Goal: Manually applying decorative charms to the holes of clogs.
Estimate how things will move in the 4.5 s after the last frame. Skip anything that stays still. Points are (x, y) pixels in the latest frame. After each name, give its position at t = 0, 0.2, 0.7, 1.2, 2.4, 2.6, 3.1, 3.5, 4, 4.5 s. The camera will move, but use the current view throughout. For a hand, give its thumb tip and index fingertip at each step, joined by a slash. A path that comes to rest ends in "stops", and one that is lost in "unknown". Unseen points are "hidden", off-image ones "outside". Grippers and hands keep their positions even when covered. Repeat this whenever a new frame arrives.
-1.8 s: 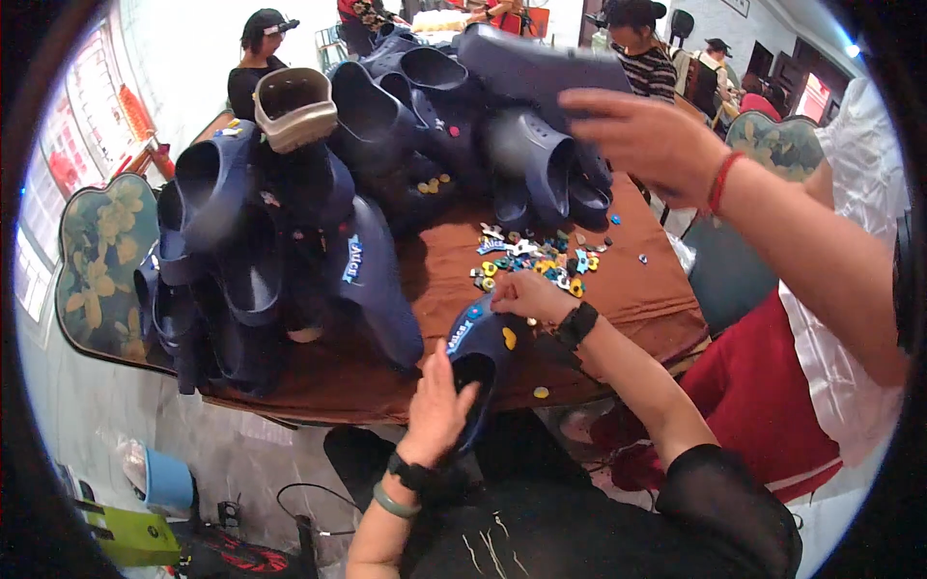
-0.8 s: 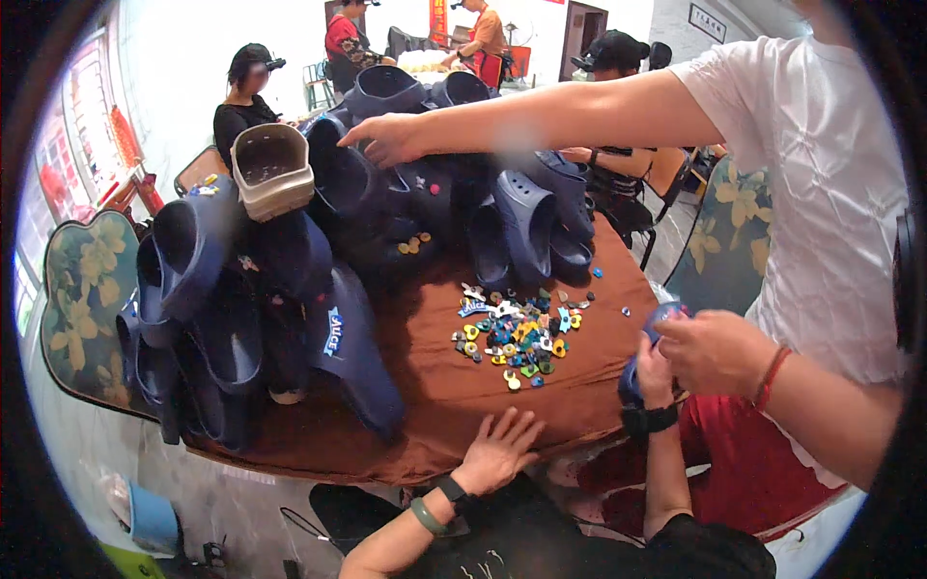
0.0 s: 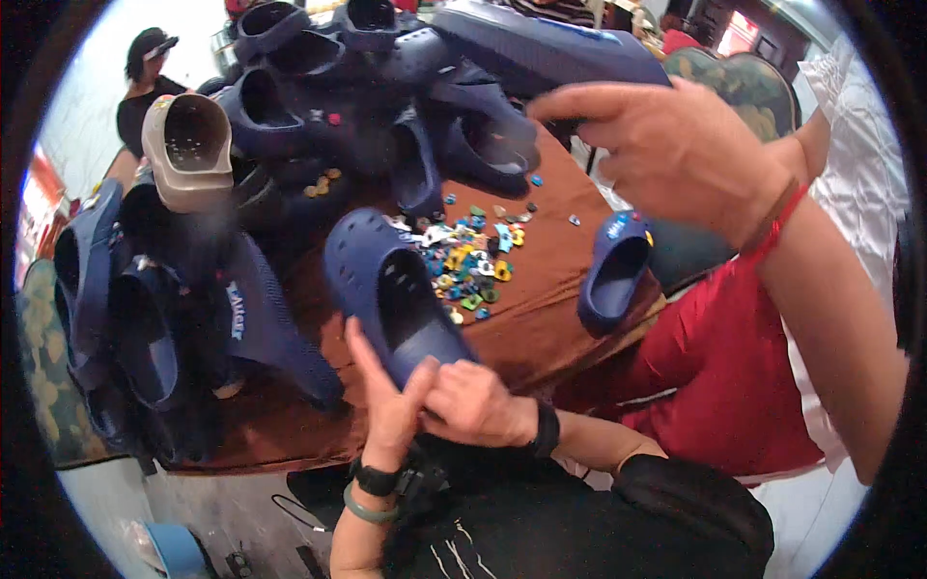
navy clog: (391, 297) (405, 356) (429, 380) (418, 386) (392, 388) (402, 392) stops
round yellow and white charm: hidden hidden hidden hidden (408, 365) (421, 361) (412, 350) (416, 354) (415, 349) (414, 343)
left hand: (426, 366)/(352, 318) (397, 428)/(352, 369) (392, 465)/(350, 403) (423, 435)/(379, 397) (483, 428)/(470, 377) (478, 430)/(470, 384) (471, 440)/(459, 395) (465, 443)/(454, 404) stops
right hand: (438, 378)/(448, 369) (457, 413)/(461, 409) (440, 338)/(422, 328) (475, 323)/(467, 307) (418, 367)/(414, 357) (430, 364)/(428, 355) (420, 351)/(414, 345) (423, 356)/(422, 345) (418, 350)/(419, 337) (417, 351)/(414, 336)

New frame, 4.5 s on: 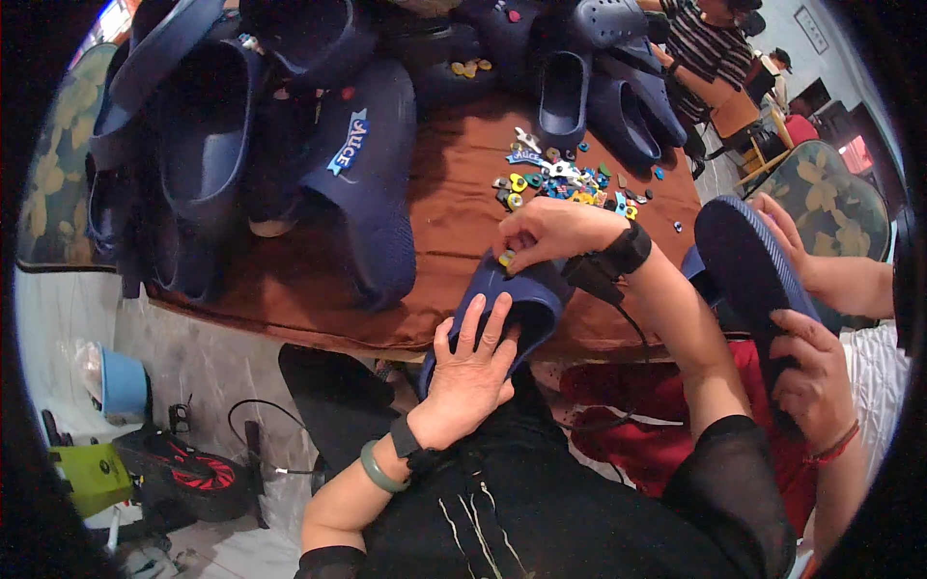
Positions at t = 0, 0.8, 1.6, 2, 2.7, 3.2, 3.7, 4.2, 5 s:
navy clog: (504, 304) (505, 300) (506, 308) (509, 296) (512, 288) (505, 288) (504, 288) (516, 286) (511, 277)
round yellow and white charm: (507, 259) (514, 260) (501, 268) (494, 261) (481, 273) (484, 273) (480, 273) (482, 273) (474, 266)
pale yellow disc charm: hidden hidden hidden hidden (565, 253) (517, 238) (513, 244) (517, 240) (509, 233)
left hand: (502, 385)/(513, 336) (504, 383)/(514, 338) (501, 390)/(512, 336) (494, 379)/(492, 316) (502, 377)/(500, 299) (505, 380)/(499, 296) (500, 380)/(496, 294) (501, 376)/(499, 295) (497, 366)/(493, 288)
right hand: (510, 268)/(507, 252) (522, 262)/(509, 257) (512, 275)/(494, 265) (526, 229)/(524, 222) (567, 264)/(569, 253) (529, 250)/(527, 243) (521, 257)/(523, 258) (560, 198)/(557, 192) (583, 233)/(588, 228)

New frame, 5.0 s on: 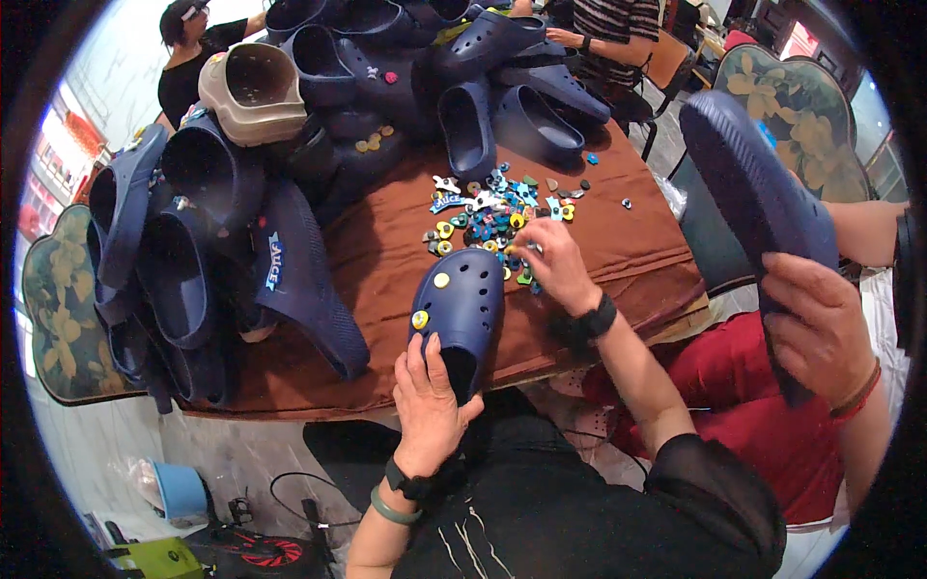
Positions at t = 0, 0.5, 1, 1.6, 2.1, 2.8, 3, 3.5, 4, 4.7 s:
yellow and red bear charm: (511, 249) (480, 319) (467, 318) (472, 319) (484, 334) (488, 336) stops
small blue-grey round charm: hidden hidden hidden hidden (539, 287) (488, 297) stops
yellow charm: hidden hidden hidden hidden hidden hidden hidden hidden (551, 244) (464, 274)
right hand: (518, 252)/(522, 246) (496, 339)/(492, 325) (485, 342)/(477, 324) (494, 349)/(477, 321) (547, 298)/(547, 286) (496, 291)/(494, 291) (491, 291)/(493, 289) (485, 295)/(489, 285) (556, 255)/(556, 242) (475, 281)/(465, 273)

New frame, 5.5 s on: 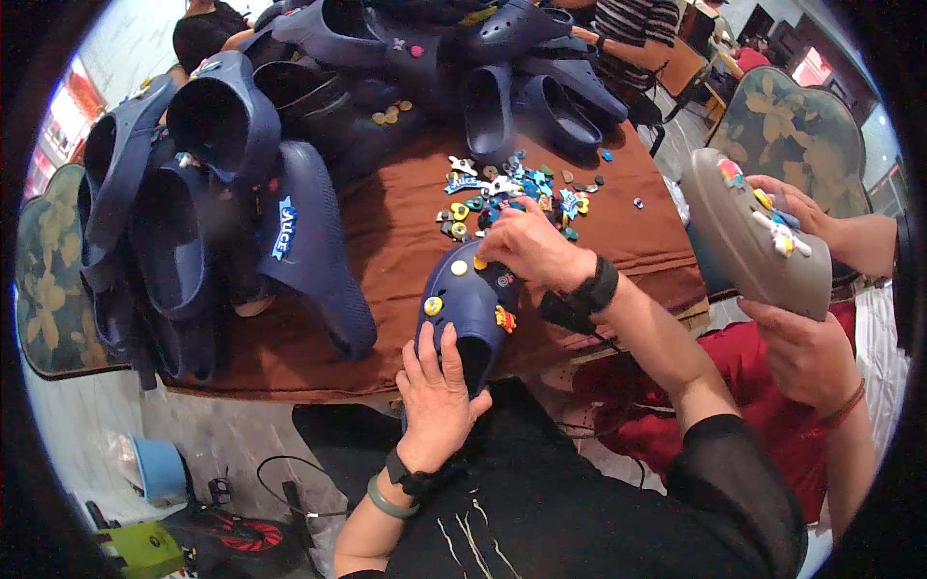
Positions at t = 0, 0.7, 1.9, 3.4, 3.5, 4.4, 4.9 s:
navy clog: (468, 311) (472, 310) (486, 311) (651, 237) (657, 232) (671, 255) (671, 255)
navy clog with bunny and Alice charms: (123, 156) (123, 156) (123, 156) (123, 156) (123, 156) (255, 217) (148, 132)
left hand: (482, 397)/(448, 327) (480, 395)/(444, 324) (474, 394)/(442, 328) (465, 355)/(453, 322) (449, 353)/(437, 322) (236, 390)/(220, 312) (123, 220)/(134, 196)
right hand: (490, 260)/(487, 260) (476, 270)/(475, 244) (470, 266)/(463, 245) (621, 284)/(614, 263) (623, 285)/(617, 263) (578, 295)/(576, 282) (509, 178)/(522, 171)

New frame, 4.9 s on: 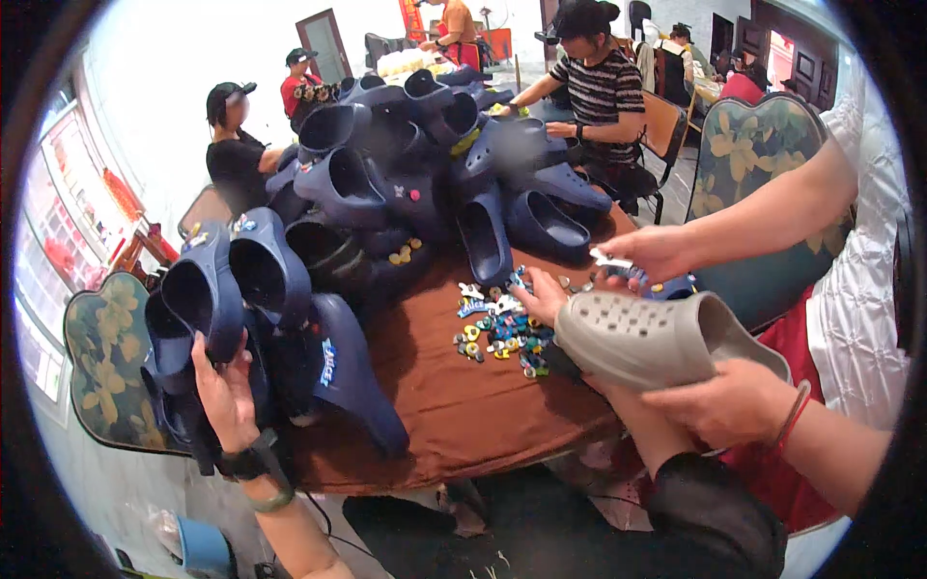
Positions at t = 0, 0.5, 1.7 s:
navy clog with bunny and Alice charms: (206, 289) (237, 303) (237, 303)
navy clog: (484, 239) (451, 248) (458, 284)
left hand: (194, 352)/(197, 332) (268, 406)/(228, 385) (488, 378)/(493, 351)
right hand: (505, 294)/(515, 285) (468, 290)/(471, 273) (520, 319)/(508, 293)

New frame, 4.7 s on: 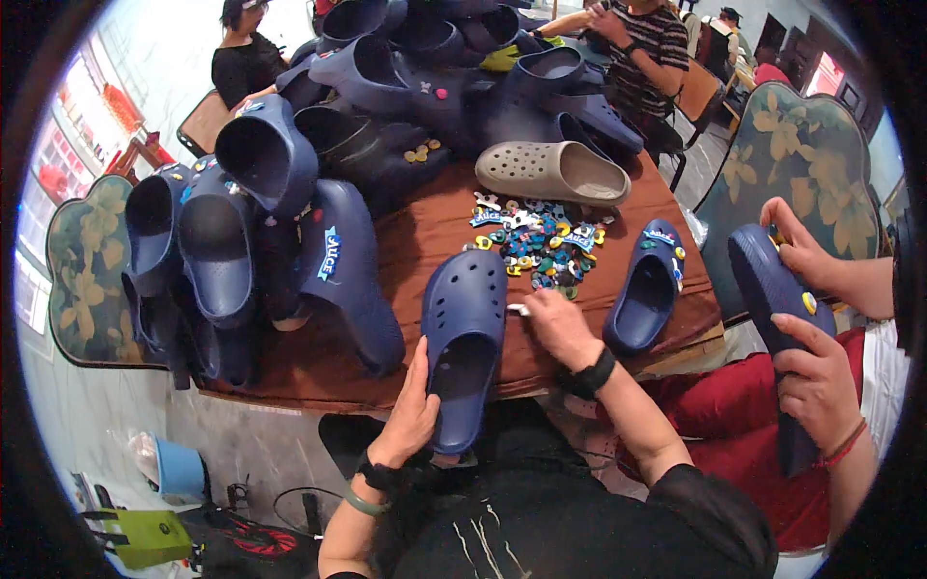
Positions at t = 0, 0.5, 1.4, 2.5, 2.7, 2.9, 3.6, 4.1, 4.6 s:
navy clog: (462, 340) (463, 348) (470, 358) (478, 338) (481, 338) (481, 339) (482, 342) stops
white bunny charm: (519, 308) (420, 303) (427, 323) (450, 318) stops
round yellow ring charm: hidden hidden hidden hidden (483, 260) (487, 260) (483, 295) (491, 303) (490, 309)
left hand: (431, 398)/(419, 337) (483, 407)/(507, 368) (477, 416)/(510, 381) (475, 398)/(508, 366) (472, 409)/(505, 375) (486, 406)/(494, 363) unknown
right hand: (538, 314)/(528, 301) (467, 301)/(453, 295) (467, 327)/(467, 317) (501, 260)/(496, 257) (498, 258)/(493, 254) (493, 269)/(488, 260) (481, 295)/(480, 293) (488, 310)/(490, 307) (483, 309)/(487, 293)

